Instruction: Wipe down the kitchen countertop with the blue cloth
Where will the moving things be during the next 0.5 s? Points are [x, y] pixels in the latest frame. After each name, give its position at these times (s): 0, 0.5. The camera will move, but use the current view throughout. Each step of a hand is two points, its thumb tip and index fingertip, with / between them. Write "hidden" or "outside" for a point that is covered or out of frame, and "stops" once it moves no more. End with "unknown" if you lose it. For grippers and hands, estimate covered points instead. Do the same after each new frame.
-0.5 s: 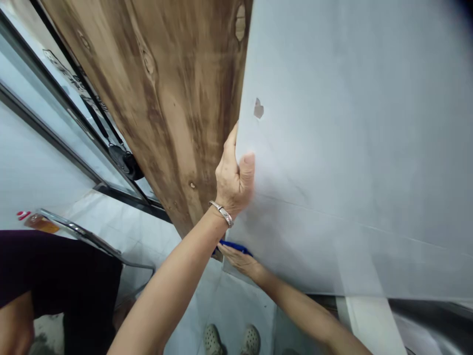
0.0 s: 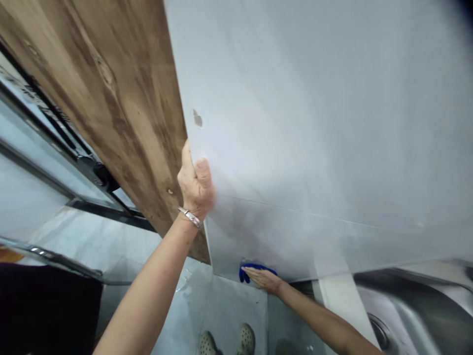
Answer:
blue cloth: [255, 269] [313, 273]
right hand: [257, 281]/[242, 281] [335, 282]/[309, 278]

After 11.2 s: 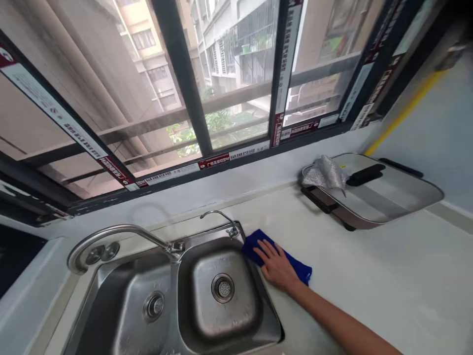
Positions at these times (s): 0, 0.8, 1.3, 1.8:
blue cloth: [275, 256] [271, 238] [314, 275] [314, 275]
right hand: [266, 266]/[254, 248] [263, 240]/[259, 225] [352, 322]/[351, 296] outside

